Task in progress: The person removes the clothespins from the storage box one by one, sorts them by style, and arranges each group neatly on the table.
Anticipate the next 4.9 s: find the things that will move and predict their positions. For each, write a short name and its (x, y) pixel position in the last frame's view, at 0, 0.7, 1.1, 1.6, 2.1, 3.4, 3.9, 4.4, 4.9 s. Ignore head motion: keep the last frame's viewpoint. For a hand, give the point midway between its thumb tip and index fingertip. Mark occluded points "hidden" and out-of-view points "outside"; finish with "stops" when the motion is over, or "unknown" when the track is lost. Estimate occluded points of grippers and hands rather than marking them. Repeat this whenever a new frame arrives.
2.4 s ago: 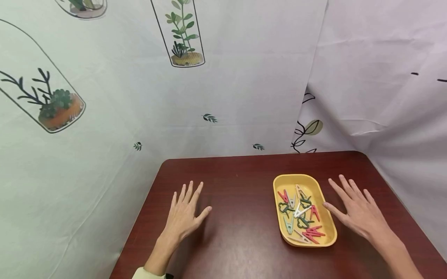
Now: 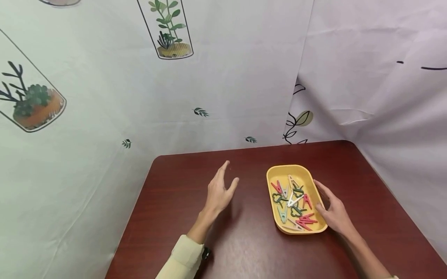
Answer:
small red clothespin: (307, 201) (307, 201) (307, 201) (307, 201) (307, 201) (307, 201) (309, 206) (310, 208) (312, 211)
left hand: (230, 170) (261, 164) (278, 165) (291, 175) (300, 184) (308, 197) (308, 201) (307, 203) (312, 206)

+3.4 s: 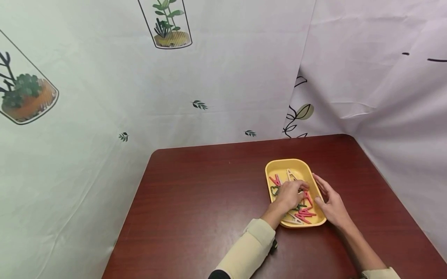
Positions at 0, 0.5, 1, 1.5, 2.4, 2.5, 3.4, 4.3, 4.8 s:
small red clothespin: (308, 198) (309, 201) (310, 203) (312, 205) (302, 198) (299, 194) (251, 165) (241, 171) (241, 171)
left hand: (307, 192) (307, 195) (307, 198) (312, 201) (300, 194) (296, 190) (244, 165) (234, 172) (233, 171)

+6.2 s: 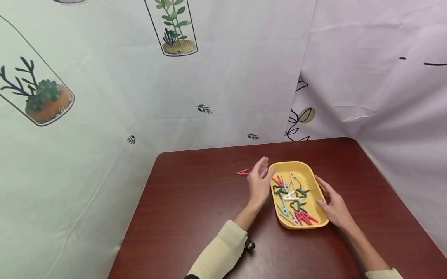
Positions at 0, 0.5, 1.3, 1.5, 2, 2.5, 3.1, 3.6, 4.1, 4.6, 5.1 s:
red clothespin: (309, 217) (309, 217) (309, 217) (309, 217) (309, 217) (309, 217) (310, 218) (310, 216) (311, 216) (313, 214) (308, 203)
left hand: (269, 163) (300, 185) (311, 211) (309, 212) (309, 215) (303, 213) (306, 213) (305, 213) (308, 214) (314, 212) (305, 199)

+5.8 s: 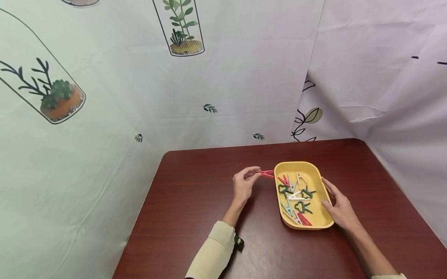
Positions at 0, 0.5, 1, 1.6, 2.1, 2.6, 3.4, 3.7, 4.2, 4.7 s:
red clothespin: (266, 174) (254, 179) (250, 182) stops
left hand: (259, 173) (246, 177) (243, 181) (243, 181) (243, 182) (242, 181) (237, 164) (251, 161) (285, 170) (300, 186)

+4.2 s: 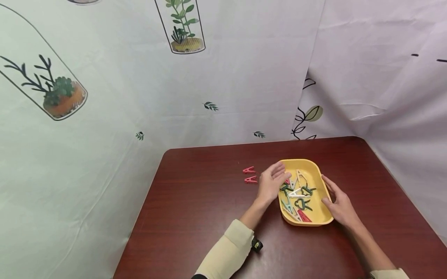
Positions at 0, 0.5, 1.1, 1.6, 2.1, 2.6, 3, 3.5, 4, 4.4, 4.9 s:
red clothespin: (304, 216) (304, 216) (304, 216) (304, 216) (304, 216) (304, 216) (304, 216) (307, 219) (308, 218) (313, 217) (315, 213)
left hand: (285, 168) (300, 184) (306, 198) (306, 206) (304, 211) (304, 213) (305, 217) (305, 218) (305, 219) (309, 217) (312, 213)

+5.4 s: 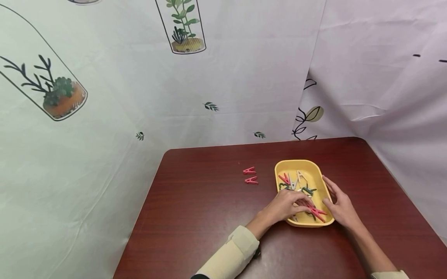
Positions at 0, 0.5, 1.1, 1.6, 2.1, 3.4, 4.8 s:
red clothespin: (317, 213) (319, 211) (314, 206) (280, 183) (258, 180) (254, 192) (253, 193)
left hand: (312, 210) (312, 211) (305, 203) (271, 182) (250, 181) (246, 192) (243, 189)

